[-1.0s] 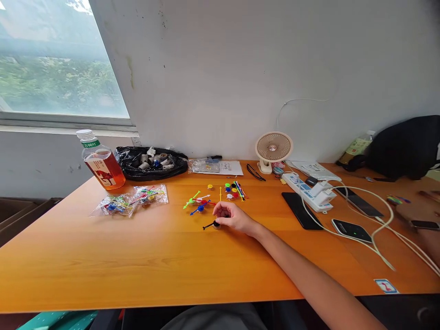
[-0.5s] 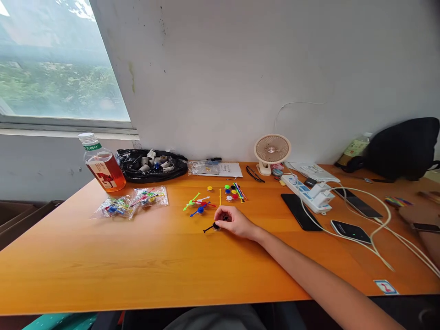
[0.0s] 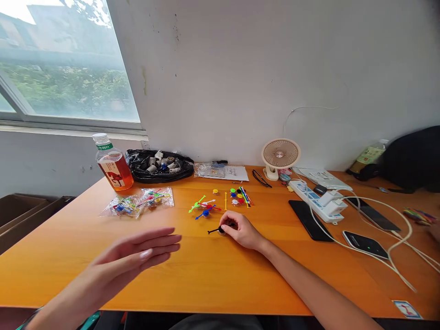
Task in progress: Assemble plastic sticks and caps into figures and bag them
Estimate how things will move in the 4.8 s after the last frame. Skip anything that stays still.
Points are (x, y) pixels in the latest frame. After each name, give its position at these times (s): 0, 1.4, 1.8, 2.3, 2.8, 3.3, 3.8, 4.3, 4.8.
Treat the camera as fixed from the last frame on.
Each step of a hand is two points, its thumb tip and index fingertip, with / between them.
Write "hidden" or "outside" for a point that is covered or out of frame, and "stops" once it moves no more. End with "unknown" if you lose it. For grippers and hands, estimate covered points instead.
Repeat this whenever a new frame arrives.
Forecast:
black stick-and-cap figure: (221, 229) (221, 217) (220, 216) (219, 215) (213, 208) (211, 206) (215, 210) (218, 213) (217, 214)
yellow plastic stick: (225, 201) (225, 201) (225, 201) (225, 201) (225, 201) (225, 201) (225, 201) (222, 204) (225, 212)
left hand: (143, 251)/(163, 233) (219, 219)/(219, 211) (217, 217)/(219, 212) (216, 215)/(218, 212) (211, 208)/(215, 203) (210, 205)/(213, 202) (212, 208)/(215, 206) (215, 214)/(216, 209) (199, 196)/(216, 209)
right hand: (222, 226)/(221, 227) (229, 214)/(226, 201) (231, 216)/(225, 200) (239, 207)/(239, 232) (237, 203)/(233, 223) (229, 220)/(224, 214) (228, 220)/(224, 210) (229, 219)/(222, 212) (231, 216)/(221, 213)

